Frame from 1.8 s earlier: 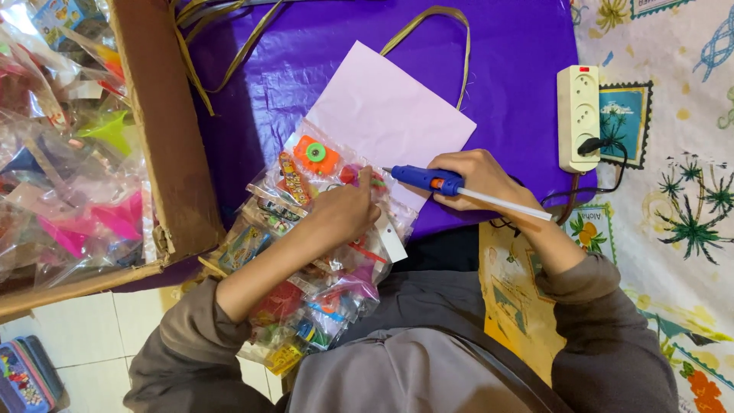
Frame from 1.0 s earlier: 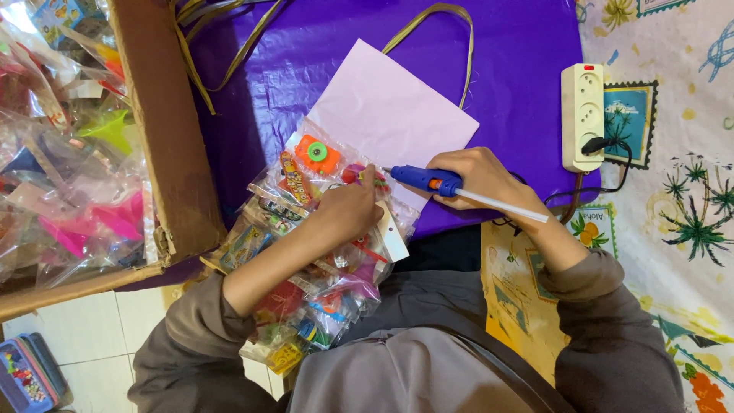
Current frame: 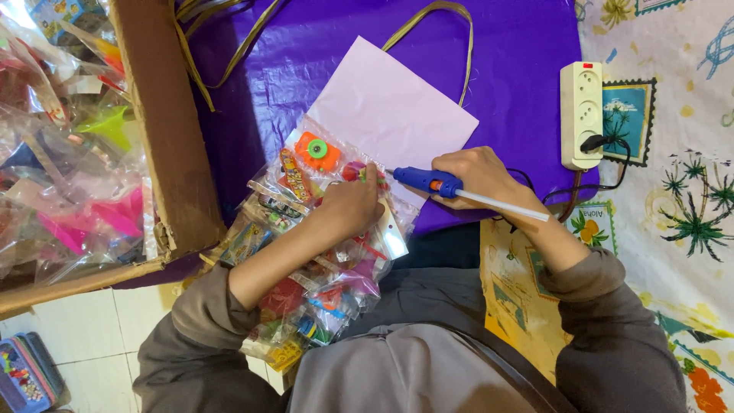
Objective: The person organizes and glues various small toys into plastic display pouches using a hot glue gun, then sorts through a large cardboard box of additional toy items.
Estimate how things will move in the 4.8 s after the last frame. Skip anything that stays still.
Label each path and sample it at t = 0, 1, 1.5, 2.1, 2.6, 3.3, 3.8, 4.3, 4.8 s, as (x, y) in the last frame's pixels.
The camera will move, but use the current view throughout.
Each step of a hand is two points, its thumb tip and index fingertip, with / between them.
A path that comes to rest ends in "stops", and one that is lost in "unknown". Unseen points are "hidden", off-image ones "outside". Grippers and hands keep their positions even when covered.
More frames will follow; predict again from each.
blue hot glue gun: (435, 181) (437, 183) (440, 183) (445, 173) (437, 176) (440, 177) (435, 195) (473, 165) (432, 169)
clear toy pouch with white header: (370, 234) (371, 234) (371, 234) (370, 233) (370, 235) (370, 235) (370, 234) (391, 217) (395, 214)
left hand: (378, 210)/(369, 172) (377, 210)/(369, 173) (377, 210)/(370, 173) (377, 212)/(369, 173) (377, 211)/(369, 172) (376, 211)/(369, 171) (378, 211)/(370, 173) (392, 193)/(389, 172) (381, 191)/(389, 176)
right hand: (435, 195)/(432, 177) (437, 193)/(455, 188) (441, 198)/(457, 189) (446, 188)/(446, 179) (434, 189)/(445, 185) (435, 190)/(449, 184) (441, 203)/(449, 191) (436, 190)/(437, 179) (423, 191)/(427, 181)

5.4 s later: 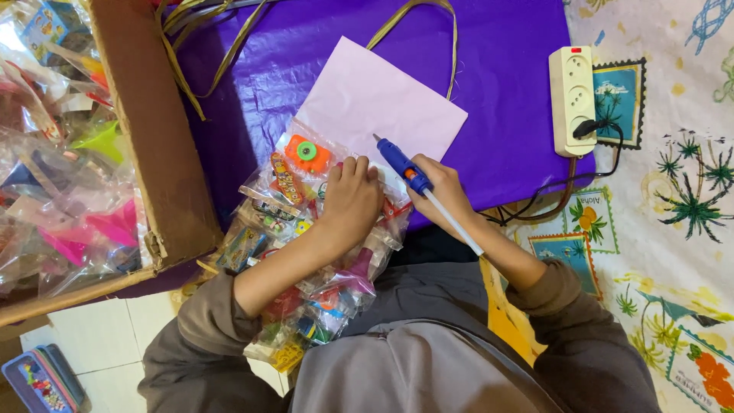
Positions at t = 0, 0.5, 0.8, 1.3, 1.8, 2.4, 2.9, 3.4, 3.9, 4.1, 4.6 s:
blue hot glue gun: (406, 168) (407, 167) (409, 169) (423, 160) (428, 164) (475, 172) (513, 187) (452, 193) (443, 190) stops
clear toy pouch with white header: (387, 206) (387, 207) (387, 208) (394, 210) (396, 211) (397, 209) (393, 199) (388, 189) stops
left hand: (377, 187)/(372, 174) (373, 187)/(370, 174) (375, 193)/(371, 175) (398, 195)/(382, 181) (401, 197)/(381, 176) (408, 213)/(384, 185) (396, 180)/(380, 189) (384, 166)/(374, 178) stops
right hand: (412, 184)/(409, 176) (410, 183)/(409, 173) (410, 183)/(412, 175) (418, 181)/(423, 170) (421, 182)/(424, 175) (451, 182)/(444, 190) (488, 194)/(484, 209) (446, 201)/(452, 207) (438, 202)/(444, 205) (435, 202)/(443, 205) (444, 206)/(451, 206)

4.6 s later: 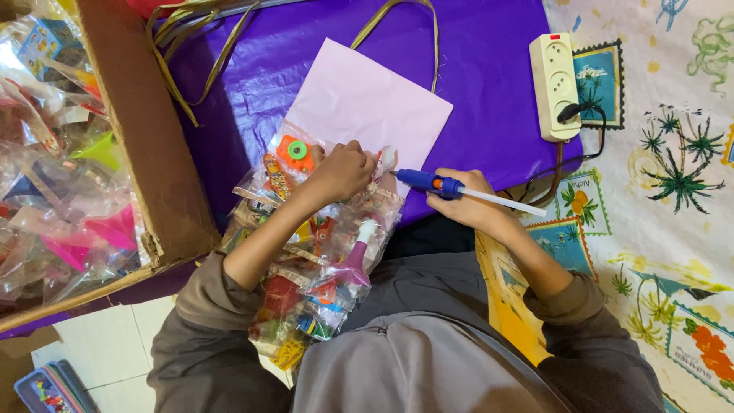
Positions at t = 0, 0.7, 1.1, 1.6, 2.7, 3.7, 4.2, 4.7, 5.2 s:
blue hot glue gun: (432, 182) (429, 186) (429, 186) (431, 183) (465, 171) (473, 178) (447, 190) stops
clear toy pouch with white header: (380, 184) (379, 184) (379, 184) (382, 188) (392, 202) stops
left hand: (375, 161)/(364, 178) (375, 161)/(363, 177) (374, 161)/(364, 176) (376, 169)/(365, 182) (401, 213)/(382, 173) (402, 193)/(386, 183) (390, 176)/(383, 175) stops
right hand: (433, 196)/(440, 196) (424, 200)/(439, 197) (424, 199)/(441, 197) (428, 198)/(447, 198) (460, 188)/(474, 200) (464, 194)/(466, 199) (437, 203)/(451, 202) stops

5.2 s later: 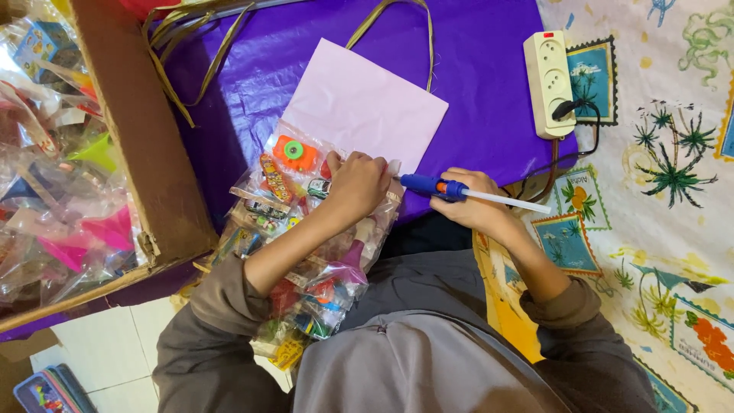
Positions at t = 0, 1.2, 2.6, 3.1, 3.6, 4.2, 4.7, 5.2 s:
blue hot glue gun: (438, 186) (420, 198) (464, 194) (463, 196) (447, 196) (448, 195) (435, 221) (441, 214)
left hand: (386, 175)/(380, 175) (391, 180)/(385, 176) (392, 206)/(387, 187) (396, 188)/(392, 189) (395, 186)/(391, 181) (395, 186)/(395, 180) (396, 186)/(397, 182) (396, 193)/(396, 188)
right hand: (431, 198)/(448, 200) (423, 217)/(435, 199) (457, 206)/(470, 206) (453, 210)/(467, 207) (437, 206)/(453, 207) (438, 205)/(455, 204) (447, 213)/(445, 214) (436, 227)/(443, 221)

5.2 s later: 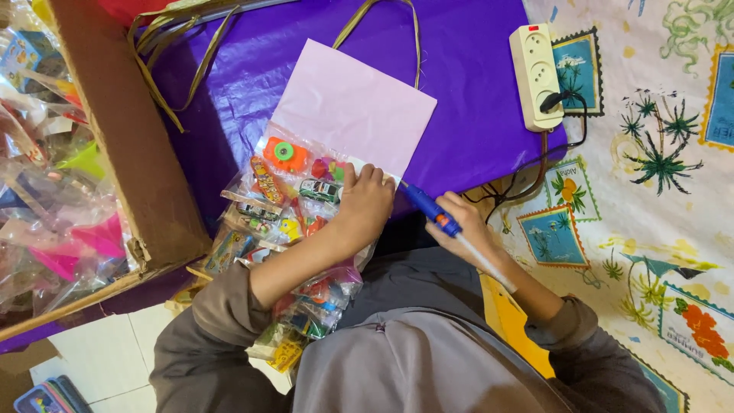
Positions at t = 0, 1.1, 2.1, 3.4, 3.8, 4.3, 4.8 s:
blue hot glue gun: (434, 211) (441, 162) (439, 147) (446, 150) stops
clear toy pouch with white header: (383, 197) (359, 196) (377, 194) (377, 198) (378, 197) (368, 202) (360, 200)
left hand: (387, 192)/(388, 187) (388, 209)/(385, 197) (391, 200)/(379, 184) (388, 197)/(372, 173) (389, 197)/(373, 173) (365, 174)/(357, 169) (346, 150)/(343, 159)
right hand: (429, 224)/(435, 218) (457, 188)/(449, 153) (482, 168)/(454, 129) (423, 208)/(398, 188) (425, 212)/(399, 191) (420, 201)/(395, 178) (407, 194)/(387, 181)

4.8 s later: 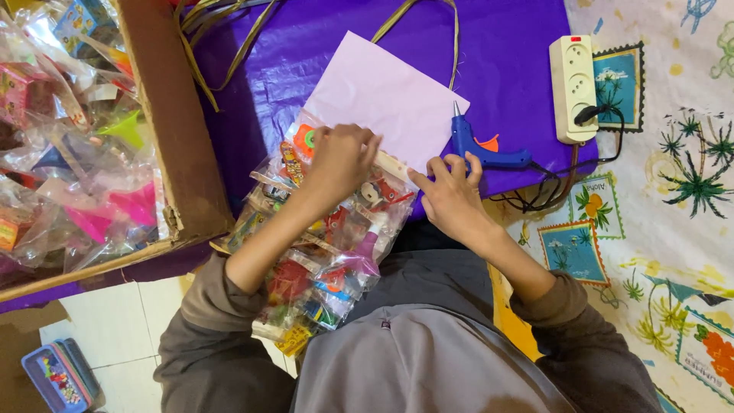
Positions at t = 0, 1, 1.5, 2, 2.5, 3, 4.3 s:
clear toy pouch with white header: (384, 194) (382, 199) (381, 197) (392, 199) (396, 203) (387, 199) (359, 210)
bagged pink toy funnel: (138, 203) (138, 203) (138, 203) (138, 203) (138, 203) (138, 203) (150, 224)
left hand: (378, 142)/(373, 151) (400, 164)/(384, 165) (410, 150)/(380, 170) (403, 174)/(384, 171) (402, 176)/(393, 172) (388, 158)/(388, 160) (55, 280)/(85, 261)
right hand: (432, 192)/(414, 177) (403, 231)/(387, 195) (413, 210)/(400, 183) (431, 199)/(409, 171) (432, 202)/(414, 176) (432, 204)/(422, 181) (115, 253)/(83, 249)

